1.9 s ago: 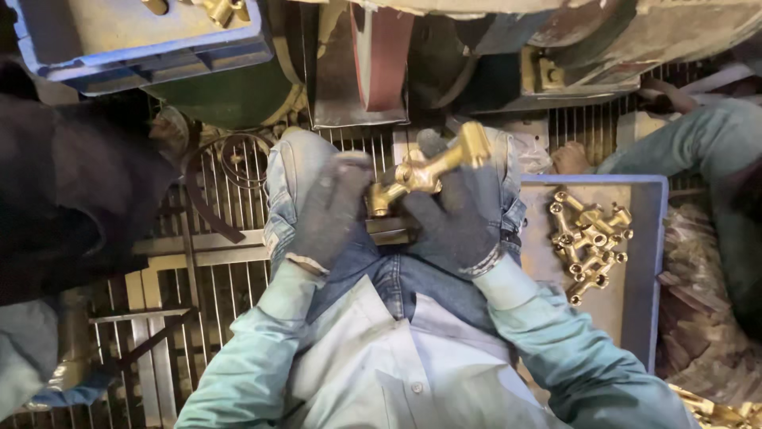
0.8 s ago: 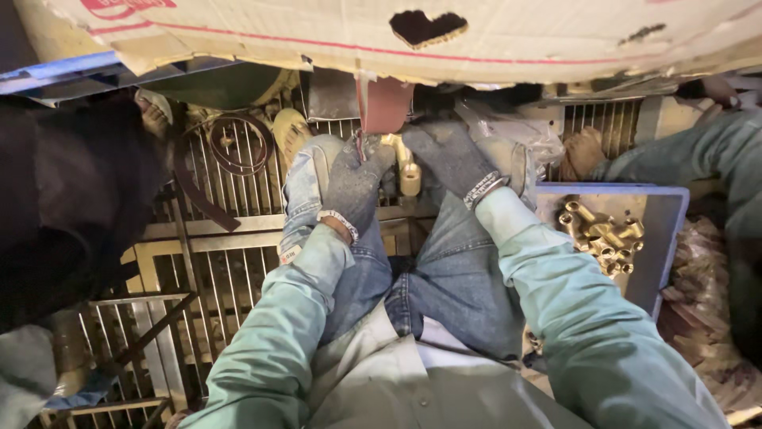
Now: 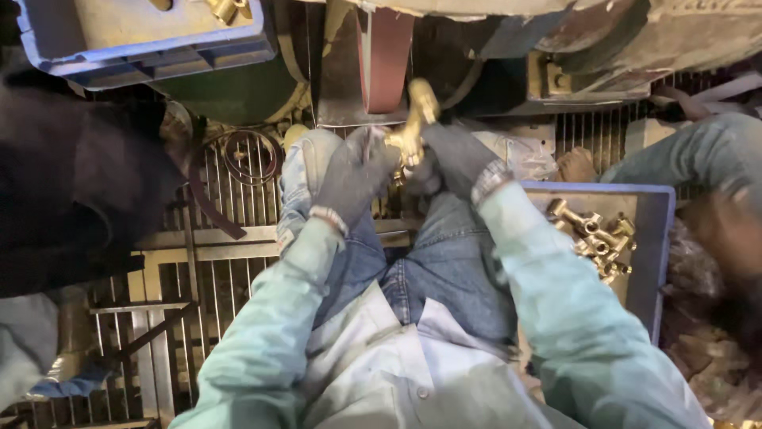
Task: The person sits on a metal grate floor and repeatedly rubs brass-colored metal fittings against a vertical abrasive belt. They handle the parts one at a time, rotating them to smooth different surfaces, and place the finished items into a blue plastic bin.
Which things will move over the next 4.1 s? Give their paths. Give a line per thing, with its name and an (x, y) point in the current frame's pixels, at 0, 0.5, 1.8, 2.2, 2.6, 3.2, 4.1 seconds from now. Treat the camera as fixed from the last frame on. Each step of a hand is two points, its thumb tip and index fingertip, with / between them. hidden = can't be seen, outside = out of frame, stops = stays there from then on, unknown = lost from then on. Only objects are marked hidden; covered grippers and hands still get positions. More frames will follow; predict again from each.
brass cross-shaped pipe fitting: (408, 136) (425, 203) (384, 136) (393, 134) (390, 141) (381, 142) (374, 181)
left hand: (393, 149)/(392, 145) (386, 180)/(392, 172) (335, 101)/(340, 117) (340, 109)/(356, 117) (347, 116)/(358, 116) (331, 105)/(346, 115) (326, 134)/(337, 115)
right hand: (420, 150)/(416, 138) (445, 210)/(420, 189) (412, 113)/(415, 125) (422, 121)/(422, 123) (412, 135)/(409, 133) (412, 114)/(410, 127) (390, 230)/(399, 192)

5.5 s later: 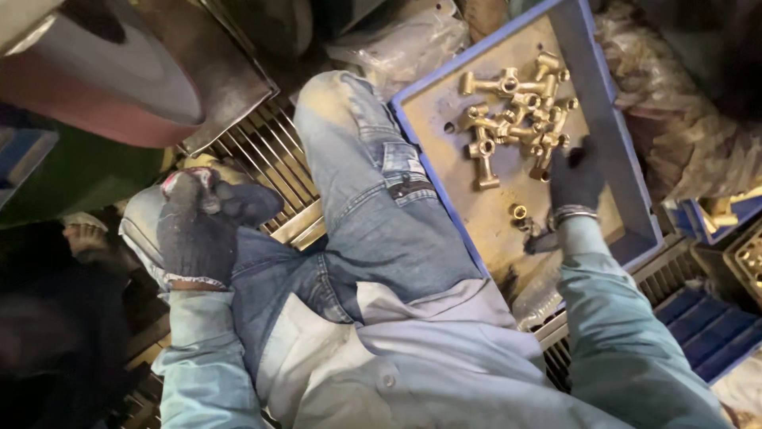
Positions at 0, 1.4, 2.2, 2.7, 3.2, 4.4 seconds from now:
brass cross-shaped pipe fitting: hidden (265, 226) (236, 119) (230, 128) (230, 129) (241, 144)
left hand: (186, 177)/(205, 186) (196, 237)/(220, 218) (161, 152)/(205, 164) (165, 152)/(210, 168) (170, 157)/(209, 174) (170, 171)/(200, 174)
right hand: (553, 150)/(582, 137) (319, 190)/(291, 181) (271, 73)/(271, 104) (265, 83)/(271, 106) (273, 85)/(272, 99) (286, 101)/(282, 113)

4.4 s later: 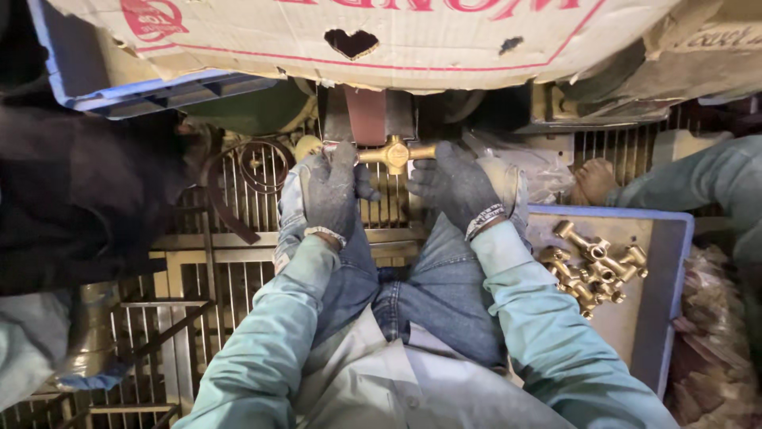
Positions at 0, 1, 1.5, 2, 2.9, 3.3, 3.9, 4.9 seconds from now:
brass cross-shaped pipe fitting: (395, 154) (397, 154) (411, 153) (413, 167) (367, 153) (361, 155) (389, 169) (395, 147)
left hand: (347, 143)/(357, 157) (356, 136)/(373, 145) (398, 139)/(407, 142) (354, 172)/(360, 176) (334, 155)/(334, 159) (365, 152)/(346, 150) (333, 142)/(354, 157) (344, 130)/(359, 142)
right hand: (445, 144)/(430, 150) (432, 150)/(429, 148) (412, 151)/(425, 143) (471, 157)/(456, 156) (404, 141)/(386, 146) (366, 166)/(379, 153) (438, 165)/(430, 164) (435, 131)/(428, 148)

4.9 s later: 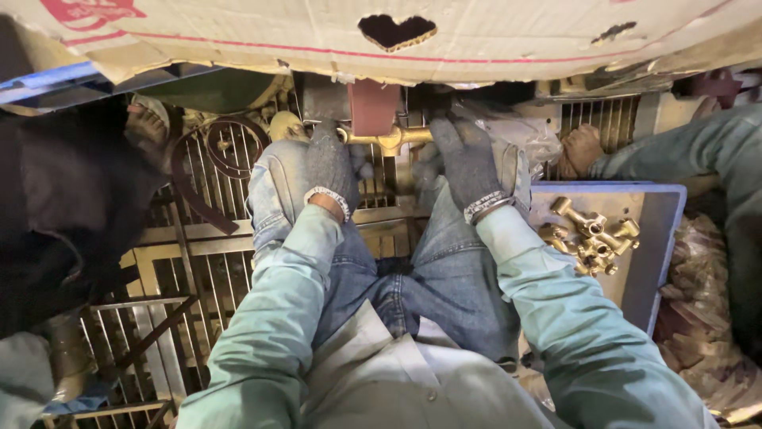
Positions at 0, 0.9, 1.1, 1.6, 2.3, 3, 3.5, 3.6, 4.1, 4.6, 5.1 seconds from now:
brass cross-shaped pipe fitting: (389, 139) (396, 138) (401, 146) (379, 163) (360, 141) (356, 140) (356, 144) (359, 145) (394, 221) (405, 205) (396, 141)
left hand: (331, 121)/(348, 134) (352, 159)/(352, 126) (345, 141)/(331, 122) (323, 168)/(329, 152) (314, 145)/(312, 140) (304, 122)/(316, 138) (308, 136)/(318, 139) (302, 129)/(311, 135) (337, 212)/(360, 204) (343, 189)/(356, 182) (345, 118)/(361, 128)
right hand: (436, 124)/(427, 140) (435, 135)/(429, 141) (461, 129)/(442, 132) (439, 129)/(415, 138) (398, 138)/(393, 130) (408, 167)/(404, 169) (403, 159)/(390, 150) (415, 136)/(405, 141) (411, 282)/(434, 218) (460, 189)/(441, 186) (437, 139)/(433, 141)

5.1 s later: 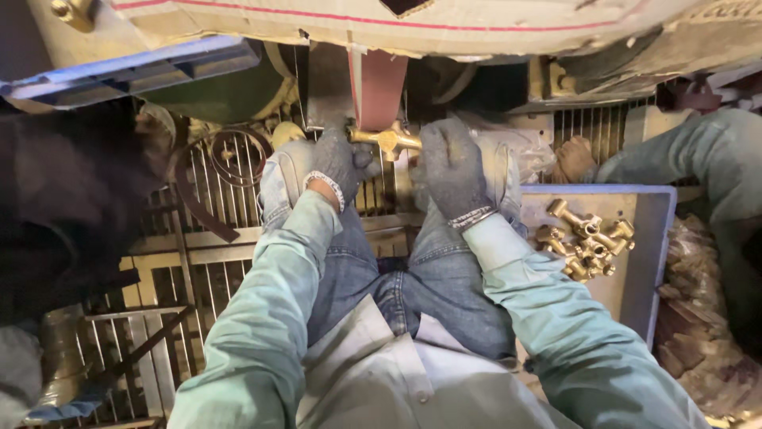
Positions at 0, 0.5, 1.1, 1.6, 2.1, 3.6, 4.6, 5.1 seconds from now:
brass cross-shaped pipe fitting: (391, 141) (389, 136) (387, 128) (403, 128) (382, 155) (350, 131) (412, 180) (390, 134)
left hand: (342, 123)/(358, 132) (334, 119)/(346, 130) (325, 104)/(350, 126) (349, 123)/(340, 113) (336, 153)/(335, 142) (300, 111)/(309, 130) (394, 212)/(392, 179) (380, 144)/(377, 151)
right hand: (427, 134)/(424, 137) (438, 127)/(432, 130) (422, 148)/(426, 130) (454, 111)/(440, 117) (434, 124)/(420, 140) (396, 161)/(392, 152) (412, 203)/(418, 156) (390, 143)/(384, 129)

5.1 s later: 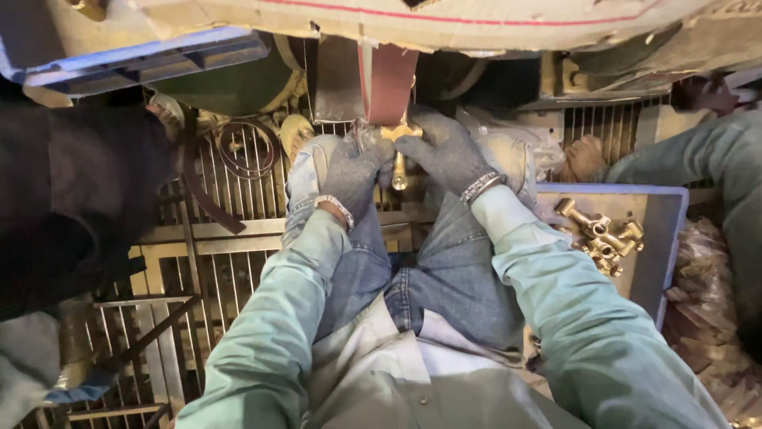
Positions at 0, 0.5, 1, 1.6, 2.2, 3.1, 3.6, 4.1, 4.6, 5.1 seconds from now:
brass cross-shaped pipe fitting: (400, 133) (399, 143) (412, 146) (420, 209) (389, 138) (385, 136) (393, 146) (386, 140) stops
left hand: (390, 143)/(387, 150) (388, 141)/(387, 142) (397, 158)/(393, 153) (363, 192)/(375, 191) (337, 112)/(352, 137) (335, 114)/(345, 130) (339, 122)/(360, 140) (336, 109)/(350, 133) (331, 116)/(344, 140) (327, 114)/(347, 140)
right hand: (400, 142)/(394, 128) (407, 131)/(409, 141) (428, 141)/(423, 162) (481, 192)/(444, 183) (421, 127)/(422, 137) (415, 124)/(414, 133) (424, 136)/(424, 143) (415, 126)/(418, 141) (409, 140)/(406, 146) (409, 126)/(414, 152)

